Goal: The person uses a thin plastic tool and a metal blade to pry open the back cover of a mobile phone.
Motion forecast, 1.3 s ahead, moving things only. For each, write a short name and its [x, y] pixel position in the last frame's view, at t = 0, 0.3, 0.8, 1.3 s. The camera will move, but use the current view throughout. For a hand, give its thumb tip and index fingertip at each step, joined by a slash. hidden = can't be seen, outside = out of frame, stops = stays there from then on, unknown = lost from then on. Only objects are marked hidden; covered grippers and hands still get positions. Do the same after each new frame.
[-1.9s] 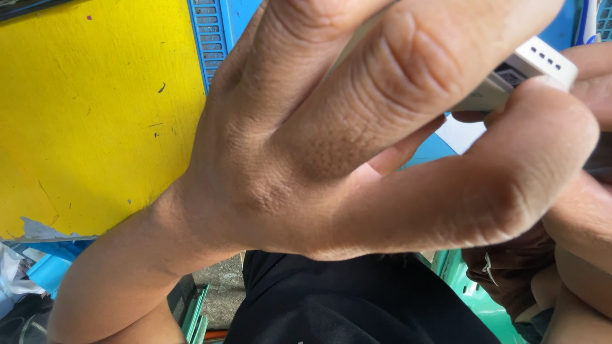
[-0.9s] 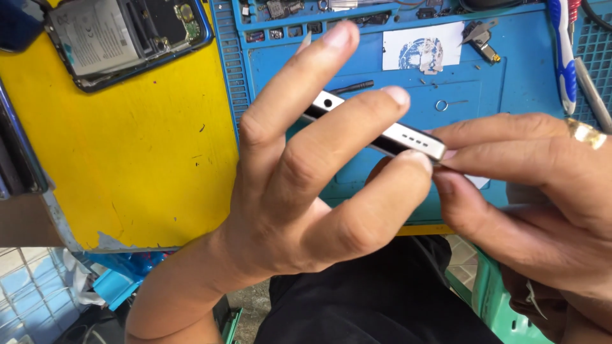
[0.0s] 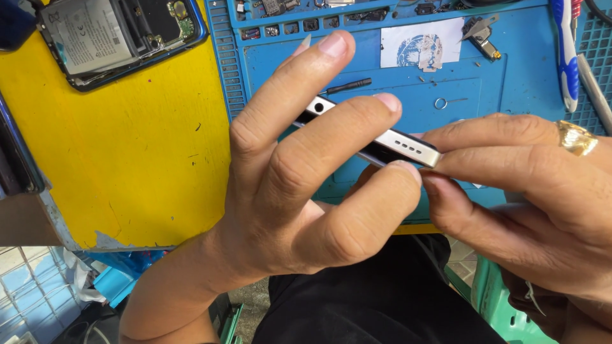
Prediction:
cream-gold smartphone: [371, 137] [371, 143] [405, 129] [407, 140]
thin metal razor blade: [428, 170] [447, 181] [440, 182] [446, 206]
left hand: [411, 155]/[400, 171] [387, 143]/[398, 172] [437, 189]/[411, 183] [438, 209]/[406, 200]
right hand: [433, 196]/[444, 165] [447, 202]/[463, 171] [445, 202]/[475, 173] [460, 220]/[466, 194]

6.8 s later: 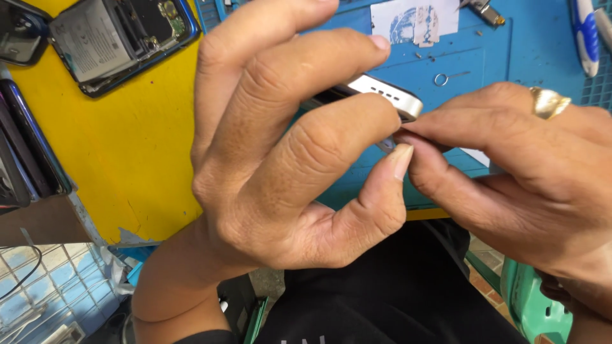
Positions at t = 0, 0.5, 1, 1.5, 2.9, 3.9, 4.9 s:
cream-gold smartphone: [368, 100] [352, 128] [342, 140] [347, 114] [368, 123] [364, 121] [396, 39]
thin metal razor blade: [404, 129] [396, 142] [400, 162] [404, 162] [413, 168] [412, 163] hidden
left hand: [392, 140]/[382, 111] [381, 165]/[371, 146] [377, 193]/[369, 164] [399, 183]/[375, 159] [409, 189]/[389, 171] [405, 184]/[389, 165] [462, 17]/outside
right hand: [400, 134]/[409, 122] [394, 144]/[400, 142] [402, 162]/[403, 152] [418, 179]/[415, 150] [434, 180]/[428, 158] [429, 177]/[420, 151] [383, 99]/[381, 57]

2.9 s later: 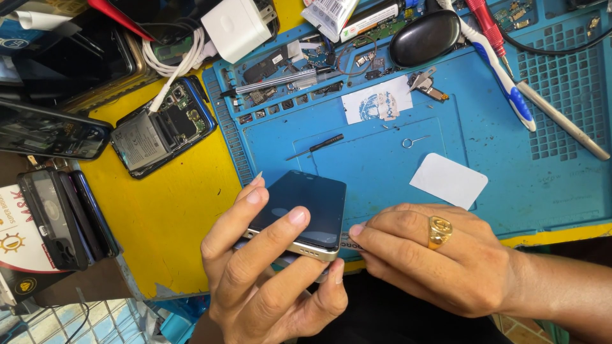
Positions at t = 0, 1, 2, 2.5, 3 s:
cream-gold smartphone: [301, 214] [298, 212] [320, 144] [335, 162] [356, 167]
left hand: [336, 267]/[321, 252] [333, 263]/[321, 247] [322, 162]/[306, 132] [225, 136]/[229, 118] [36, 92]/outside
right hand: [368, 252]/[361, 233] [364, 249]/[354, 228] [337, 174]/[332, 140] [354, 191]/[347, 163] [379, 183]/[379, 169]

